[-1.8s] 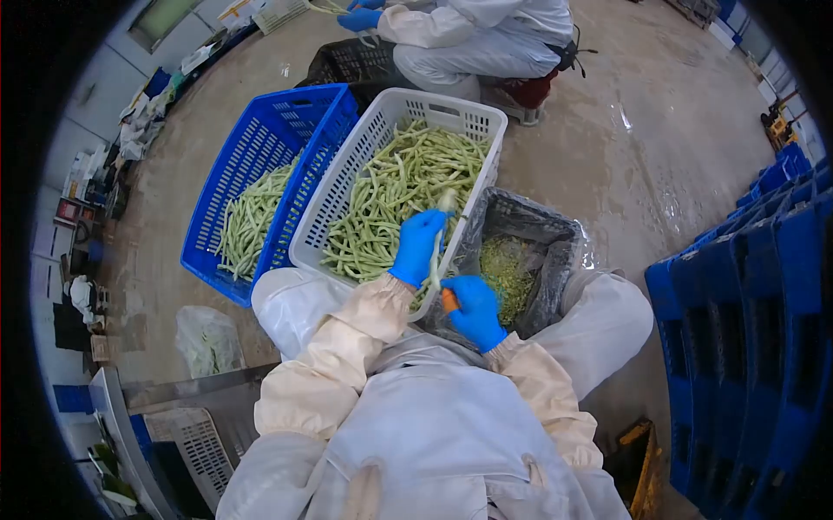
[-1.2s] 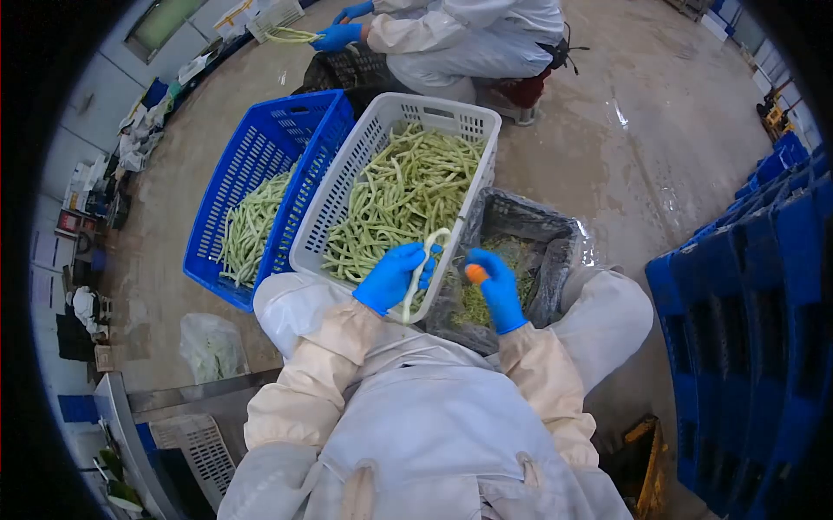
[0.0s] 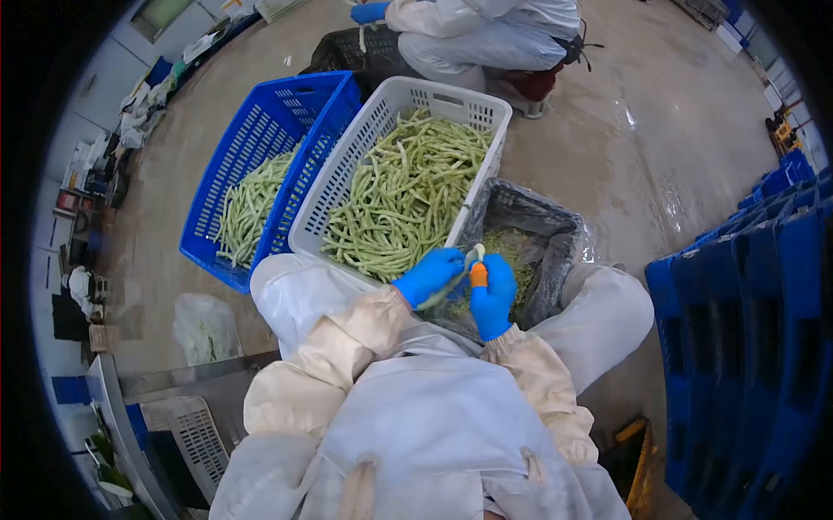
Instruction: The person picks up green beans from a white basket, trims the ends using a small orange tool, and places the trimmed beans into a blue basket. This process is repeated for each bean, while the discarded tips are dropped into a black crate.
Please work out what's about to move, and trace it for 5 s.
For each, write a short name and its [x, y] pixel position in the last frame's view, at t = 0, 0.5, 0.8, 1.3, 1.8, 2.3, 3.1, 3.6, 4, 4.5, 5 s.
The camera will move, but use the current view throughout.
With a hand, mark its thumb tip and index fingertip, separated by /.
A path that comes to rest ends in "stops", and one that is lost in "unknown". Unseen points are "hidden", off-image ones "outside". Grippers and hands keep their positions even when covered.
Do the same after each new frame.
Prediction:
small orange trimming tool: [479, 274] [476, 269] [473, 267] [481, 265] [537, 253] [506, 278] [470, 270] [464, 278] [450, 291] [482, 270] [466, 281]
green bean: [458, 274] [464, 261] [463, 250] [462, 279] [314, 181] hidden hidden hidden hidden hidden hidden
green bean: hidden hidden hidden hidden hidden hidden [397, 187] [444, 245] [445, 237] [435, 266] [426, 266]
left hand: [466, 265]/[470, 267] [460, 250]/[465, 236] [464, 254]/[464, 247] [463, 252]/[460, 247] [277, 182]/[287, 178] [333, 198]/[334, 194] [387, 213]/[391, 215] [433, 219]/[449, 214] [440, 223]/[443, 219] [415, 273]/[429, 268] [407, 272]/[416, 264]
right hand: [483, 266]/[483, 266] [470, 265]/[470, 258] [474, 262]/[474, 253] [473, 262]/[470, 255] [533, 244]/[526, 237] [510, 279]/[519, 264] [466, 265]/[465, 255] [458, 272]/[455, 265] [449, 282]/[450, 273] [489, 263]/[483, 243] [467, 275]/[464, 265]

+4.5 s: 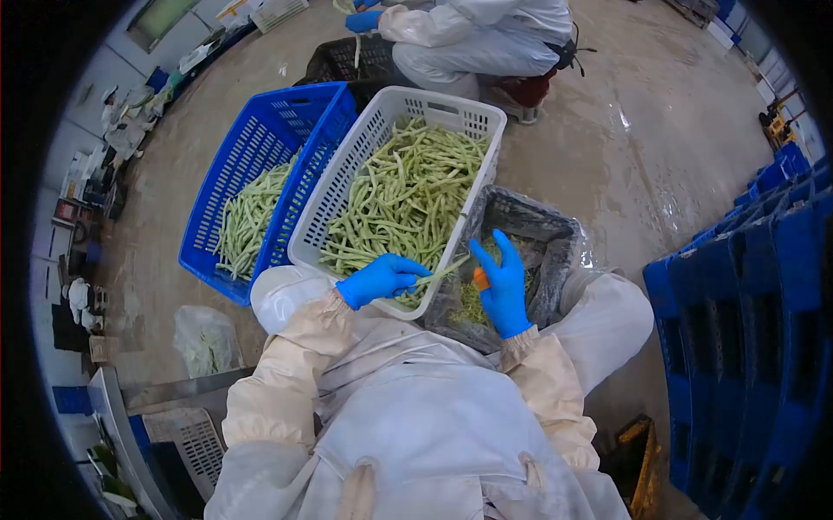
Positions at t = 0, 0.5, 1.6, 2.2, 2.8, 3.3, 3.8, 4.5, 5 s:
small orange trimming tool: [480, 278] [465, 289] [466, 272] [432, 296] [485, 282] [464, 289] [479, 266] [518, 272] [505, 276]
green bean: [433, 276] [425, 276] [448, 260] [415, 261] hidden hidden hidden hidden hidden
green bean: hidden hidden hidden hidden hidden hidden [441, 238] [526, 260] [473, 257]
left hand: [414, 283]/[428, 277] [407, 282]/[415, 274] [447, 272]/[457, 250] [411, 271]/[410, 257] [361, 230]/[364, 228] [388, 294]/[387, 291] [412, 251]/[420, 252] [491, 283]/[496, 263] [455, 269]/[459, 253]
right hand: [487, 271]/[480, 251] [466, 283]/[463, 273] [460, 264]/[455, 260] [429, 290]/[426, 284] [488, 280]/[497, 271] [465, 286]/[470, 275] [475, 256]/[473, 250] [518, 262]/[516, 255] [500, 269]/[494, 256]

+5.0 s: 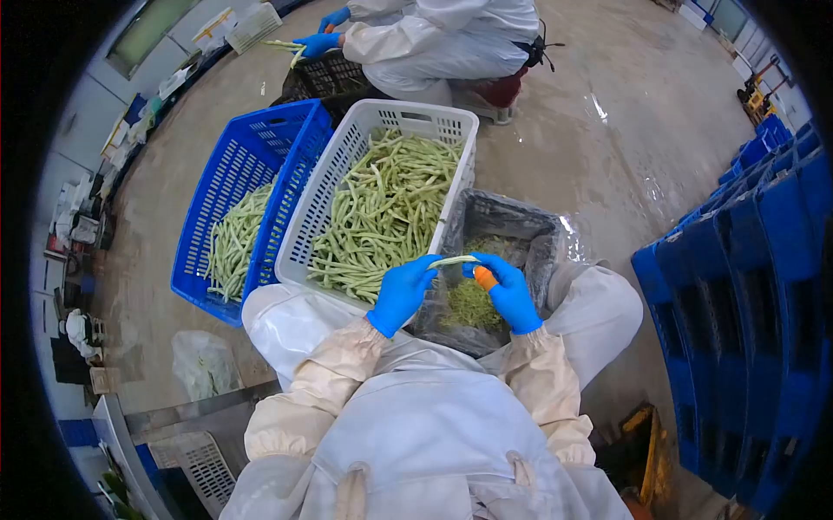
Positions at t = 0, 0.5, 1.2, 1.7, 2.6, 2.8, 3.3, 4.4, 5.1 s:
small orange trimming tool: [484, 277] [496, 271] [460, 289] [463, 286] [480, 289] [465, 292] [455, 283] [461, 282] [451, 296]
green bean: [452, 261] [461, 263] [424, 239] [429, 242] hidden hidden hidden hidden hidden
green bean: hidden hidden hidden hidden hidden hidden hidden [442, 260] [403, 251]
left hand: [435, 274]/[438, 259] [448, 275]/[453, 274] [408, 206]/[425, 206] [425, 228]/[436, 223] [286, 204]/[283, 195] [379, 281]/[380, 278] [391, 287]/[394, 286] [432, 274]/[436, 265] [391, 221]/[400, 207]
right hand: [479, 271]/[472, 258] [484, 265]/[475, 266] [453, 283]/[439, 282] [457, 283]/[446, 289] [477, 287]/[482, 277] [470, 287]/[477, 270] [451, 281]/[456, 268] [463, 272]/[456, 274] [445, 290]/[430, 288]

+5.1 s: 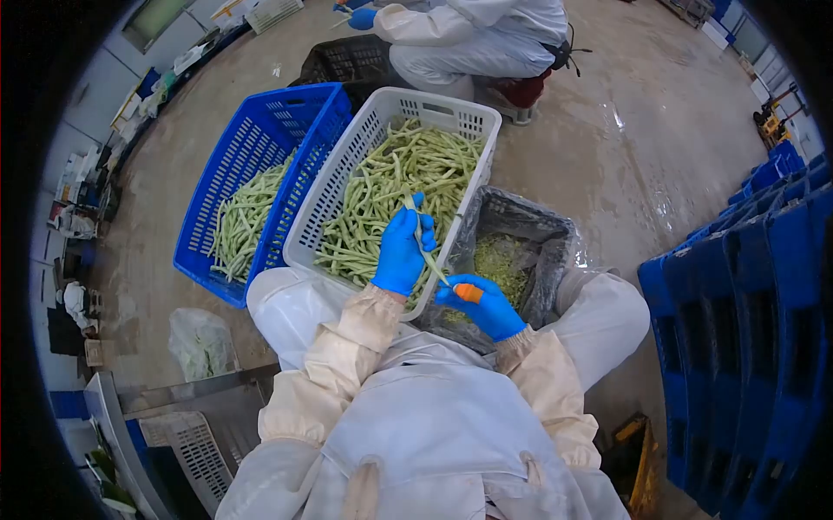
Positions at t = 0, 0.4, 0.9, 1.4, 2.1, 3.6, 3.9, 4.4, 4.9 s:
small orange trimming tool: [467, 292] [465, 288] [516, 263] [477, 285] [455, 271] [474, 281] [484, 276] [476, 279] [470, 281]
green bean: hidden hidden hidden hidden [416, 227] [441, 264] [455, 269] hidden hidden
left hand: [412, 211]/[421, 198] [424, 215]/[434, 205] [352, 221]/[359, 213] [399, 259]/[397, 253] [413, 212]/[414, 219] [429, 269]/[437, 269] [442, 275]/[446, 270] [251, 166]/[238, 156] [431, 278]/[426, 277]
right hand: [462, 286]/[446, 283] [457, 286]/[449, 286] [510, 259]/[504, 258] [477, 283]/[484, 275] [452, 266]/[455, 253] [477, 277]/[473, 261] [474, 272]/[469, 268] [508, 280]/[509, 271] [471, 278]/[474, 268]

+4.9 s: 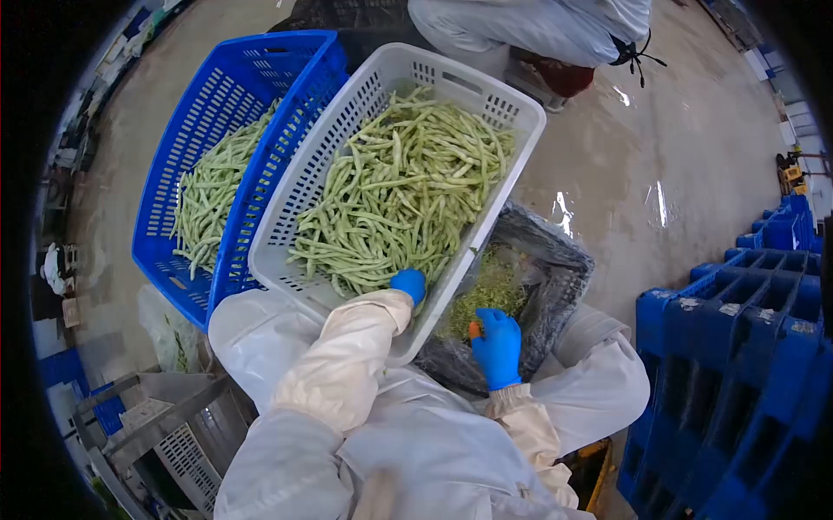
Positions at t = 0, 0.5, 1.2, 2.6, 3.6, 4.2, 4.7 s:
small orange trimming tool: [474, 330] [454, 353] [438, 387] [518, 337] [469, 328] [472, 356] [466, 377]
green bean: hidden [410, 289] [452, 320] [234, 221] hidden hidden hidden
green bean: hidden hidden hidden hidden hidden [407, 278] [427, 271]
left hand: [423, 287]/[416, 284] [392, 239]/[407, 236] [461, 284]/[464, 291] [205, 208]/[213, 199] [370, 207]/[365, 216] [372, 250]/[378, 256] [428, 259]/[430, 269]
right hand: [476, 327]/[480, 314] [450, 345]/[454, 326] [445, 383]/[444, 370] [517, 330]/[509, 325] [471, 324]/[479, 310] [470, 349]/[475, 334] [466, 367]/[470, 359]

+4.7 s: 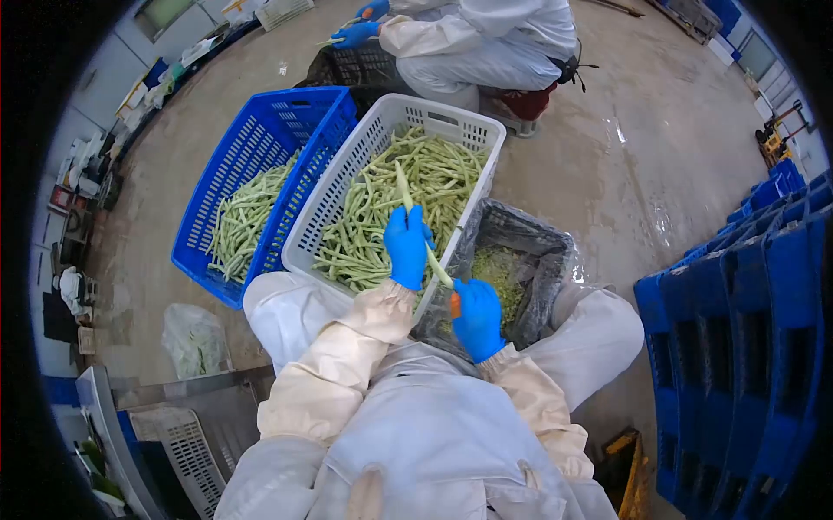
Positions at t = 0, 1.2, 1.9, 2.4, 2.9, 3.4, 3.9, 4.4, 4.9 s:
small orange trimming tool: [456, 304] [470, 298] [478, 284] [499, 295] [467, 295] [470, 282] [439, 305] [555, 274] [475, 295]
green bean: [420, 231] [440, 283] [453, 282] [291, 149] hidden hidden hidden hidden hidden
green bean: hidden hidden hidden hidden hidden [409, 237] [428, 256] [428, 277] [442, 279]
left hand: [417, 209]/[419, 219] [428, 288]/[432, 291] [443, 291]/[447, 287] [243, 159]/[232, 151] [427, 262]/[426, 262] [402, 247]/[406, 249] [429, 266]/[435, 266] [422, 296]/[419, 297] [428, 298]/[429, 296]
right hand: [455, 298]/[455, 284] [470, 292]/[468, 280] [470, 279]/[466, 278] [502, 288]/[506, 281] [466, 292]/[473, 284] [466, 279]/[471, 269] [436, 298]/[444, 269] [541, 269]/[542, 260] [470, 291]/[461, 287]

